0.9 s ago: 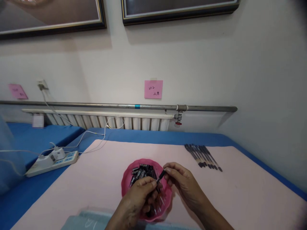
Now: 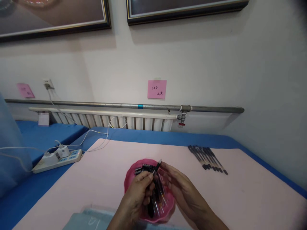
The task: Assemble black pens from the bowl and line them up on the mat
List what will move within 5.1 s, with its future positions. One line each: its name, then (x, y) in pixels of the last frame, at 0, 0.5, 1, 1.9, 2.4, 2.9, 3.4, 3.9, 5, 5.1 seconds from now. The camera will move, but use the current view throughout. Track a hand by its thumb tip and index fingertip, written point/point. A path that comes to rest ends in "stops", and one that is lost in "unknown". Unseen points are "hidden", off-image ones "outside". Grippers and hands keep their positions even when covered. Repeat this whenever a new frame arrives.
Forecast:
black pen with clear barrel: (154, 173) (157, 177) (159, 178) (161, 180) (164, 179) (161, 181) (135, 163) (136, 163) (138, 165) (138, 164)
small metal pen tip: (160, 162) (165, 165) (167, 167) (170, 170) (173, 162) (170, 163) (135, 147) (137, 147) (139, 149) (139, 149)
left hand: (157, 173)/(155, 178) (159, 175)/(156, 181) (161, 176)/(159, 183) (160, 179)/(164, 186) (156, 171)/(158, 176) (156, 182)/(153, 187) (140, 166)/(136, 174) (140, 166)/(138, 174) (142, 168)/(140, 176) (143, 168)/(140, 176)
right hand: (169, 167)/(161, 163) (170, 165)/(161, 162) (166, 167)/(162, 163) (168, 167)/(170, 173) (166, 167)/(168, 172) (164, 166)/(166, 173) (156, 200)/(149, 209) (156, 202)/(150, 207) (150, 208)/(148, 210) (151, 209)/(149, 211)

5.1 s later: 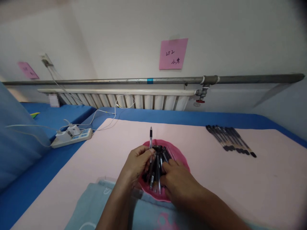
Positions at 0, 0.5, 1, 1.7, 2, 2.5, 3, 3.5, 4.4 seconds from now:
black pen with clear barrel: (151, 144) (151, 144) (151, 145) (144, 145) (148, 146) stops
small metal pen tip: (151, 128) (151, 128) (151, 128) (129, 138) (131, 143) (132, 144) (133, 145) (133, 143) (135, 137)
small black pen end plug: hidden hidden hidden (168, 148) (167, 148) (168, 149) (169, 150) (168, 152) (166, 156)
left hand: (156, 148)/(153, 156) (156, 148)/(153, 156) (155, 148)/(154, 155) (156, 148)/(153, 146) (159, 147)/(156, 145) (160, 147)/(157, 146) (162, 148)/(159, 147) (164, 148)/(162, 146) (165, 151)/(162, 150)
right hand: (165, 186)/(163, 187) (162, 183)/(161, 186) (166, 184)/(164, 185) (169, 150)/(168, 147) (169, 151)/(169, 148) (170, 150)/(172, 149) (171, 151)/(171, 150) (170, 153)/(167, 153) (168, 158)/(167, 164)

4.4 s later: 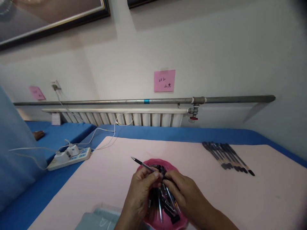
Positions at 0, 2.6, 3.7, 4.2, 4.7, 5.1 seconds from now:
black pen with clear barrel: (147, 167) (182, 192) (244, 158) stops
left hand: (161, 171)/(159, 170) (169, 177)/(164, 174) (162, 177)/(158, 173) (134, 160)/(135, 162) (135, 171)/(139, 169) (140, 176)/(142, 171)

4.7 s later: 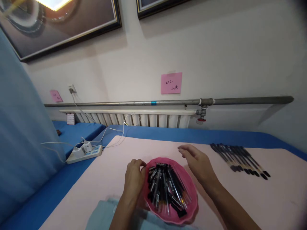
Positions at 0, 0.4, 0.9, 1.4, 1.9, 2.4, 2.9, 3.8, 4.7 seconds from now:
clear pen barrel: hidden hidden hidden hidden (150, 169) (149, 169) (147, 168) (166, 168) (154, 164)
thin black ink refill: hidden hidden hidden hidden hidden hidden hidden (187, 144) (154, 155)
left hand: (143, 168)/(147, 167) (148, 173)/(150, 170) (147, 173)/(151, 171) (157, 183)/(157, 183) (151, 167)/(152, 172) (150, 166)/(150, 172) (151, 162)/(150, 166) (166, 170)/(168, 170) (156, 161)/(156, 161)
right hand: (181, 148)/(178, 150) (181, 149)/(177, 152) (177, 154)/(173, 157) (178, 156)/(173, 159) (170, 181)/(163, 187) (167, 188)/(160, 189) (165, 176)/(155, 181) (186, 144)/(189, 145) (175, 151)/(172, 151)

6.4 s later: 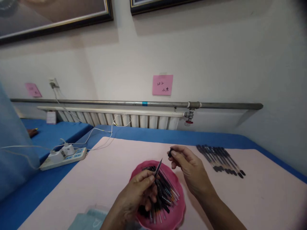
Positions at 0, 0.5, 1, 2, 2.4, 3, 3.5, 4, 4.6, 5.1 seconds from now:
clear pen barrel: (155, 176) (159, 175) (159, 174) (155, 172) (153, 173) (145, 172) (136, 169) stops
black pen grip section: (170, 153) (168, 154) (164, 158) (159, 160) (157, 162) (147, 158) (136, 153) stops
left hand: (157, 174)/(156, 177) (159, 176)/(158, 179) (159, 175)/(158, 179) (157, 170)/(160, 174) (157, 169)/(157, 174) (147, 164)/(149, 168) (137, 161)/(140, 162) stops
right hand: (171, 151)/(169, 149) (169, 151)/(169, 150) (164, 156)/(164, 154) (159, 158)/(158, 156) (156, 160)/(156, 169) (160, 158)/(157, 158) (166, 201)/(157, 209) (166, 202)/(160, 212) (162, 191)/(162, 192) unknown

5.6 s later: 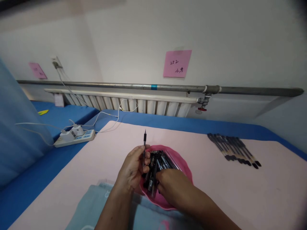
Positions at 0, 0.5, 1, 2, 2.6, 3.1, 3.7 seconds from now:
black pen grip section: (145, 137) (140, 136) (132, 141) (134, 141) stops
left hand: (147, 146)/(149, 146) (145, 147)/(147, 144) (145, 145)/(143, 145) (147, 145)/(145, 146) (149, 144)/(146, 147) stops
right hand: (158, 183)/(160, 188) (162, 182)/(159, 186) (161, 155)/(160, 153) (162, 154)/(159, 154) (164, 154)/(158, 155) (164, 152)/(160, 153) (161, 156)/(159, 156)

